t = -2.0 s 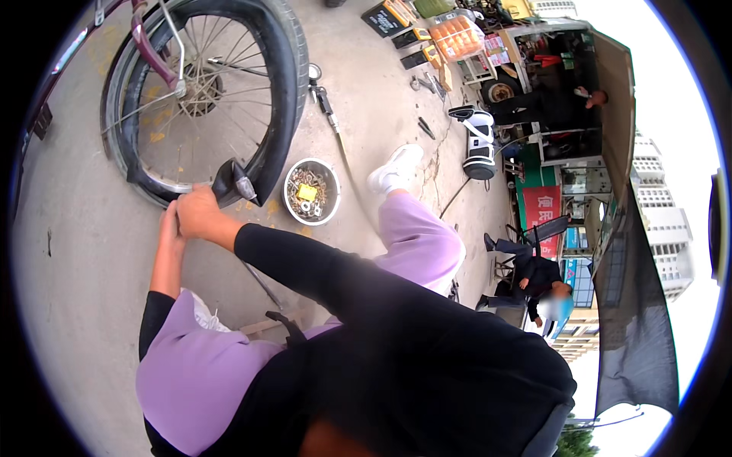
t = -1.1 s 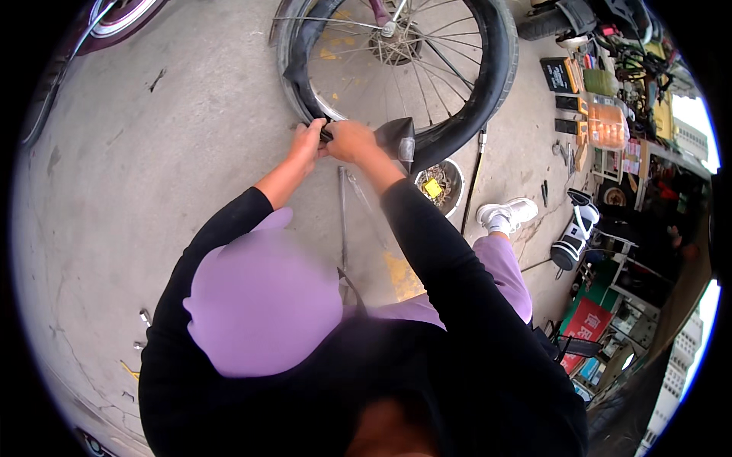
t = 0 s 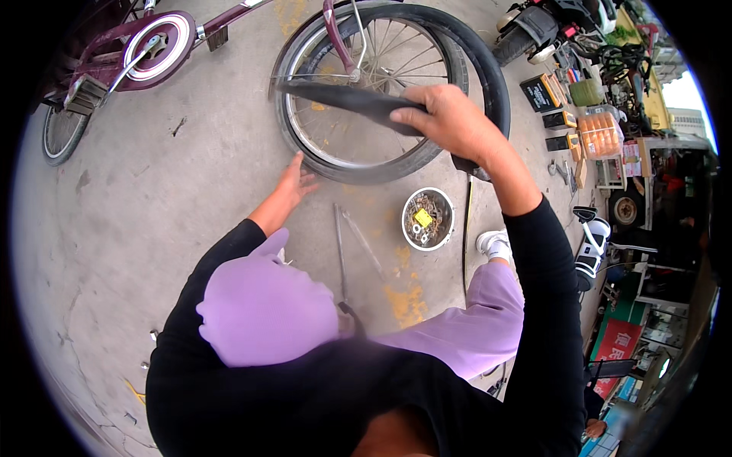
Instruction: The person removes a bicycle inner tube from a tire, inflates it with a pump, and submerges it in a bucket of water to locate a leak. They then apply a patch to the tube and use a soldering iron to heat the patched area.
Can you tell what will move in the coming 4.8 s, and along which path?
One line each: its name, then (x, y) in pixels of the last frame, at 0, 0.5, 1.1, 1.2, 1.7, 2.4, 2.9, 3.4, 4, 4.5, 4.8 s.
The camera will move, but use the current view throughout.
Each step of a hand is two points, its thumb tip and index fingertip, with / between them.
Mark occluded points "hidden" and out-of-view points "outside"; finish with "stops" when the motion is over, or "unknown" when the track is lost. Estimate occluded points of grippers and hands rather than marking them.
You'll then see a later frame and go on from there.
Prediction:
black rubber inner tube: (440, 120) (422, 206) (516, 162) (489, 210) (358, 208) (387, 198) (392, 197) (372, 208) (372, 209) (406, 206) (407, 205)
left hand: (299, 152)/(307, 163) (274, 137)/(290, 139) (328, 103)/(334, 105) (318, 125)/(324, 128) (307, 115)/(310, 122) (362, 116)/(354, 121) (364, 127)/(363, 133) (325, 131)/(326, 132) (331, 167)/(329, 167) (336, 172)/(333, 169) (335, 171)/(334, 170)
right hand: (400, 118)/(408, 113) (457, 113)/(471, 111) (590, 107)/(585, 114) (548, 156)/(541, 158) (443, 309)/(451, 289) outside (495, 253)/(499, 251) (410, 226)/(403, 223) (423, 255)/(425, 259) (371, 215)/(369, 209) (355, 182)/(352, 177)

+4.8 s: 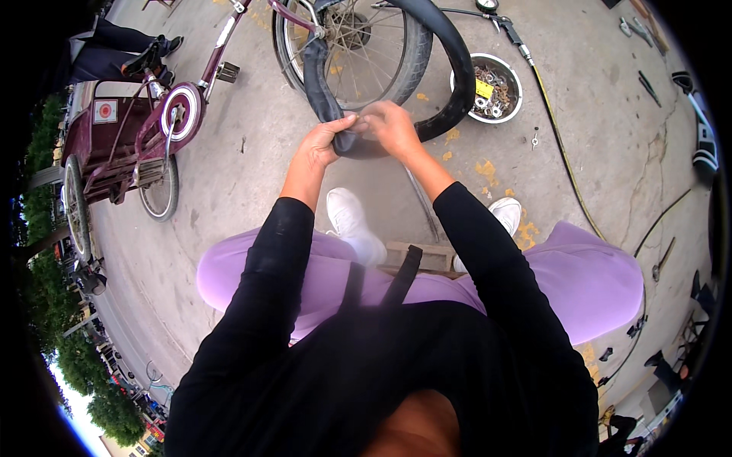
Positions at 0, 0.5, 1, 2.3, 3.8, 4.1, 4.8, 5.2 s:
black rubber inner tube: (448, 117) (451, 114) (424, 132) (426, 131) (416, 132) (416, 133) (458, 96) (458, 96)
small metal valve tool: (535, 139) (535, 139) (534, 136) (420, 122) hidden hidden (367, 119) (365, 118)
left hand: (352, 116)/(355, 116) (346, 119)/(352, 118) (341, 112)/(343, 111) (356, 104)/(358, 103) (347, 101)/(350, 100) (348, 102)/(350, 100) (352, 113)/(360, 111) (352, 114)/(359, 112)
right hand: (369, 118)/(367, 114) (357, 118)/(358, 115) (524, 130)/(523, 133) (417, 132)/(405, 124) unknown

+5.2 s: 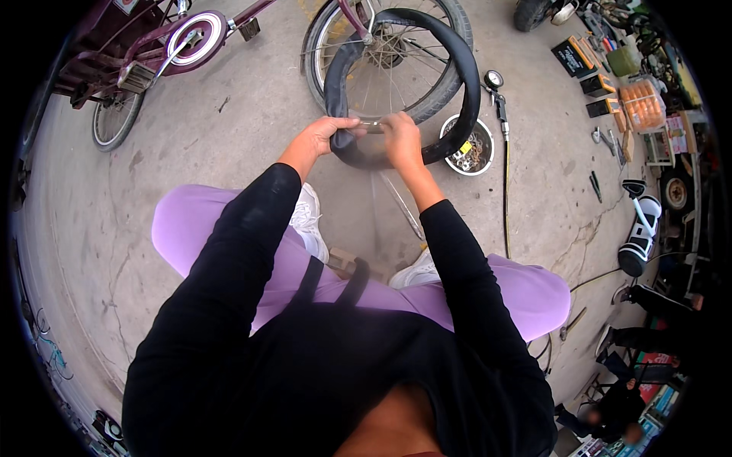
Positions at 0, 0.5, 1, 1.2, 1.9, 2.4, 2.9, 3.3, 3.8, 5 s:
small metal valve tool: (373, 127) (373, 126) (371, 126) (370, 125) (373, 121) (372, 123) (372, 122) (373, 122) (372, 122) (379, 113)

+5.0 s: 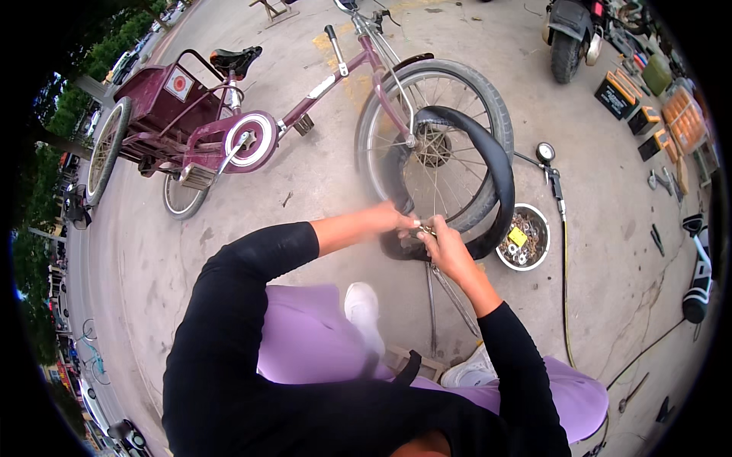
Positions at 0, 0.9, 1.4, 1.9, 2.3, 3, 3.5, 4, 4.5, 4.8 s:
black rubber inner tube: (489, 238) (483, 254) (491, 249) (482, 247) (499, 246) (495, 244) (483, 243) (478, 248) (496, 234) (502, 217)
air inflator with pressure gauge and hose: (555, 183) (555, 183) (555, 183) (555, 183) (555, 183) (588, 181) (529, 271) (552, 275) (470, 291) (461, 278)
small metal valve tool: (424, 227) (473, 268) (491, 283) stops
left hand: (416, 228)/(418, 219) (373, 205)/(383, 211) (359, 199)/(372, 202) (363, 201)/(377, 203) (363, 212)/(377, 216) (368, 210)/(380, 217) (370, 206)/(377, 212) (369, 208)/(377, 214) (369, 210)/(379, 215) (374, 215)/(381, 214)
right hand: (423, 232)/(430, 228) (467, 286)/(473, 289) (502, 236)/(520, 224) (510, 112)/(517, 112) (514, 152)/(517, 147) (580, 134)/(587, 147) (521, 276)/(525, 270) (523, 276)/(525, 264) (402, 316)/(400, 303) (389, 244)/(395, 224)

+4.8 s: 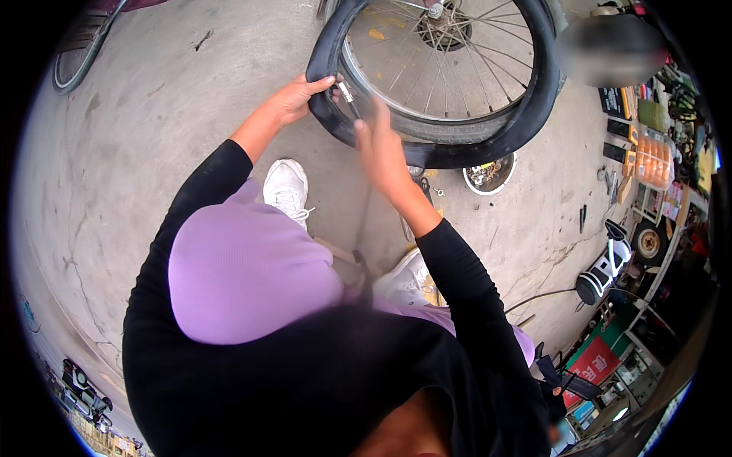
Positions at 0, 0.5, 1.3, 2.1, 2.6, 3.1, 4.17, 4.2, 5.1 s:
black rubber inner tube: (498, 146) (492, 138) (475, 141) (444, 151) (473, 148) (488, 164) (492, 165) (494, 163) (419, 174)
air inflator with pressure gauge and hose: (423, 186) hidden hidden (418, 187) (451, 198) (456, 210) (468, 210) (468, 211) (449, 205)
left hand: (334, 78)/(340, 79) (330, 72)/(335, 69) (339, 73)/(342, 73) (321, 68)/(326, 79) (345, 80)/(351, 94) (346, 86)/(343, 93) (346, 94)/(343, 96) (346, 95)/(343, 96) (335, 95)/(336, 95)
right hand: (356, 128)/(369, 103) (349, 106)/(349, 104) (350, 99)/(360, 100) (410, 203)/(434, 193) (443, 211)/(454, 202) (445, 225)/(460, 215) (458, 227)/(474, 219) (457, 227)/(473, 219) (447, 226)/(464, 209)

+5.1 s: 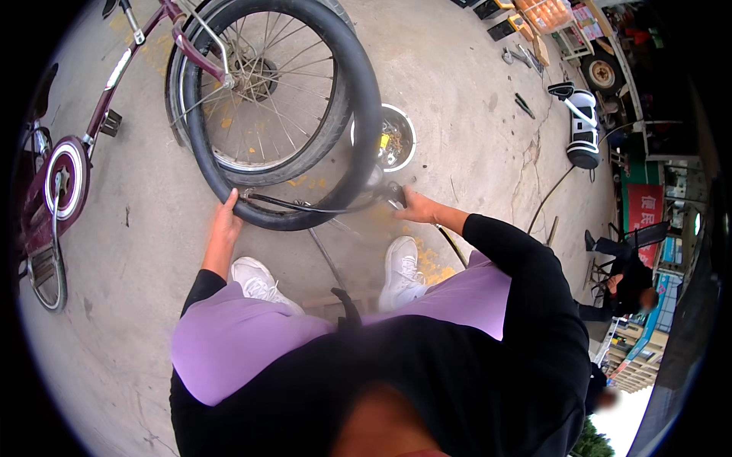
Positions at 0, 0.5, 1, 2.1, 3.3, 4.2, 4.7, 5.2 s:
black rubber inner tube: (343, 194) (322, 207) (378, 157) (342, 194) (338, 163) (295, 55) (275, 66) (280, 86)
air inflator with pressure gauge and hose: (395, 195) (388, 197) (401, 196) (409, 189) (453, 220) (418, 226) stops
left hand: (235, 189)/(238, 188) (233, 190)/(235, 188) (241, 188)/(233, 188) (253, 213)/(254, 196) (337, 207)/(323, 165) (295, 111)/(270, 33) (261, 104)/(262, 93) (255, 118)/(259, 123)
right hand: (393, 216)/(400, 191) (390, 217)/(399, 195) (395, 217)/(406, 199) (412, 213)/(420, 193) (457, 230)/(467, 228) (369, 69)/(358, 19) (317, 48)/(312, 35) (319, 74)/(311, 54)

